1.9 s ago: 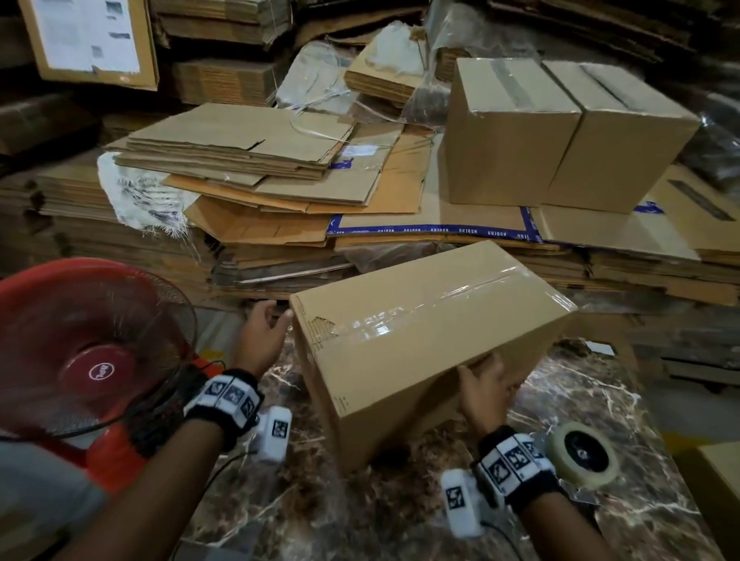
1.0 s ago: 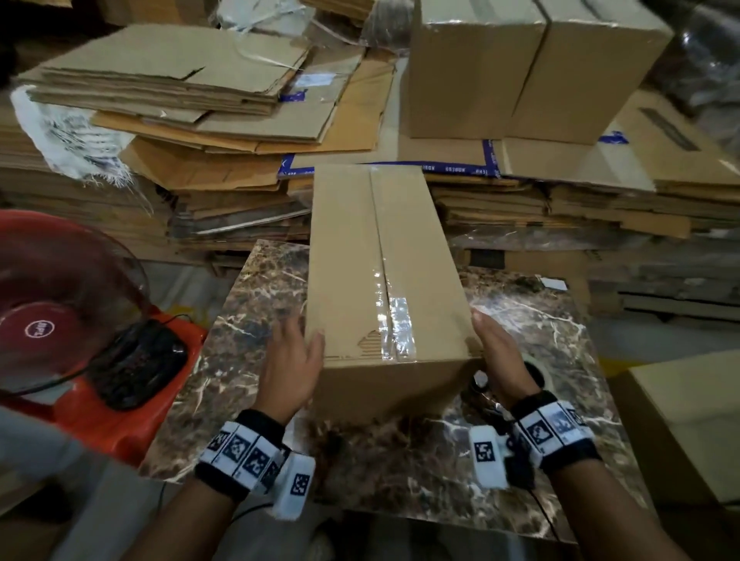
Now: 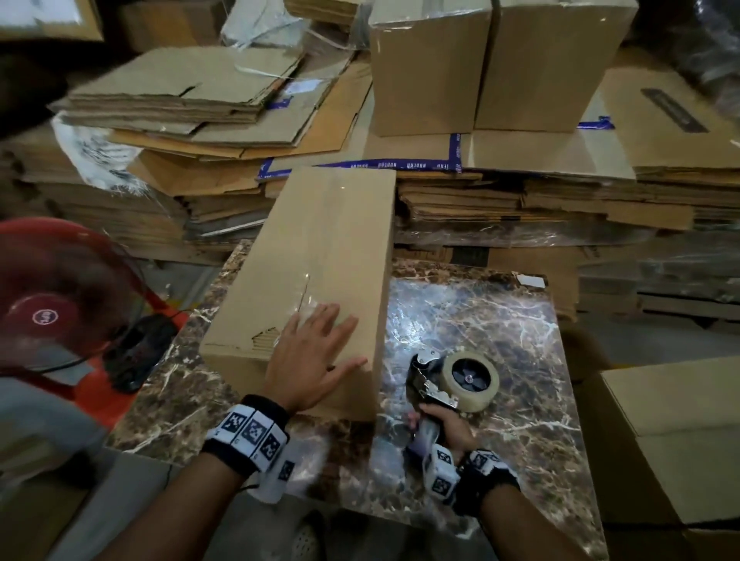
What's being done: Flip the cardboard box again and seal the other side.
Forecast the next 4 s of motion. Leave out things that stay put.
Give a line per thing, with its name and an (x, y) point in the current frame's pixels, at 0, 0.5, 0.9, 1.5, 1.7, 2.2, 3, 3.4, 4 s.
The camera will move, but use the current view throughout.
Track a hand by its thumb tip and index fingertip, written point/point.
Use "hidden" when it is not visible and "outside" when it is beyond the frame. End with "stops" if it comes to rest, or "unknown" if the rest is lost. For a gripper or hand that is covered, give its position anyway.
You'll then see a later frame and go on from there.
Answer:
long taped cardboard box: (314, 289) (313, 282) (303, 280) stops
handheld tape dispenser with clear tape roll: (453, 387) (434, 286) (345, 261) (289, 258) (261, 266) (259, 308) (253, 316) (253, 316) (350, 330)
left hand: (362, 353)/(354, 315) (325, 302)/(331, 300) (297, 277)/(323, 275) (275, 289)/(295, 283) (243, 283)/(254, 274) (185, 307)/(187, 286) (182, 329)/(188, 330) (199, 308)/(217, 330) (202, 310)/(214, 330)
right hand: (416, 405)/(411, 419) (418, 345)/(422, 341) (361, 332)/(382, 337) (321, 329)/(342, 329) (312, 333)/(315, 332) (316, 356)/(322, 355) (318, 354)/(309, 359) (317, 353)/(313, 359) (373, 375)/(373, 361)

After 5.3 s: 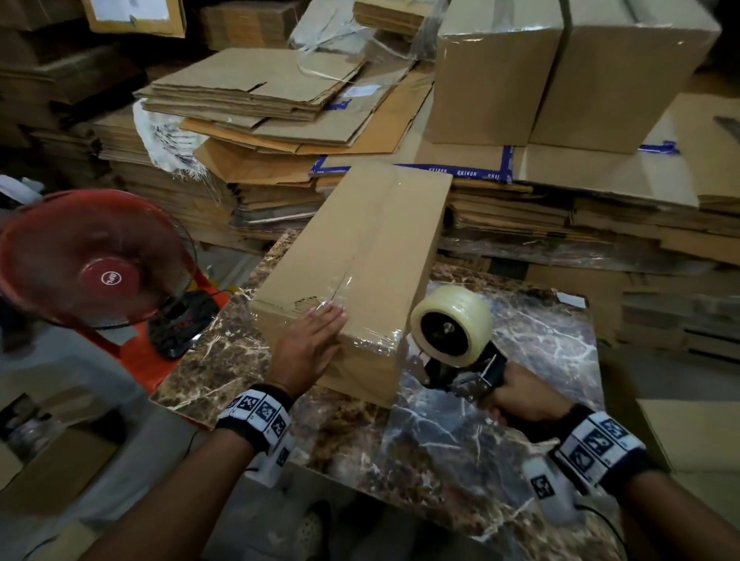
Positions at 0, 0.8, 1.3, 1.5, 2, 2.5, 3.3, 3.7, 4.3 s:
handheld tape dispenser with clear tape roll: (457, 345) (486, 382) (491, 374) stops
left hand: (340, 344)/(345, 316) (341, 347)/(344, 315) (303, 270)/(306, 239) (303, 271)/(297, 247) (291, 260)/(292, 241) (310, 326)/(327, 280) (260, 277)/(269, 265) (271, 292)/(242, 303) (270, 273)/(268, 259)
right hand: (484, 408)/(486, 401) (455, 406)/(468, 416) (444, 293)/(457, 293) (393, 278)/(410, 288) (383, 282)/(415, 300) (324, 320)/(354, 306) (321, 324)/(348, 301) (334, 312)/(339, 289) (307, 320)/(343, 307)

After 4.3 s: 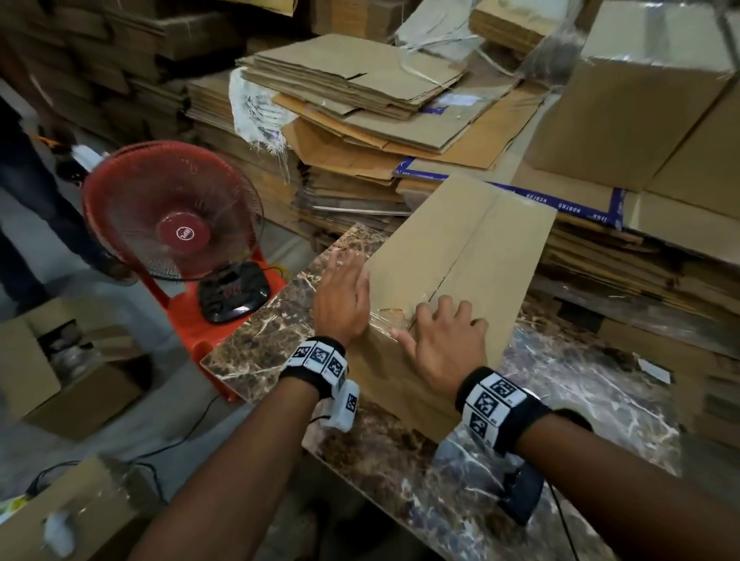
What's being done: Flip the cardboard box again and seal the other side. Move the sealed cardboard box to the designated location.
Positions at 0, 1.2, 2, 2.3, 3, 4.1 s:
long taped cardboard box: (449, 295) (453, 295) (452, 296) (452, 295) (428, 289) outside
left hand: (365, 271)/(360, 254) (367, 277)/(365, 269) (387, 287)/(379, 263) (388, 285)/(375, 261) (380, 262)/(378, 250) outside
right hand: (395, 331)/(429, 324) (442, 368)/(454, 349) (454, 338)/(477, 316) (468, 343)/(508, 326) (472, 315)/(480, 319) outside

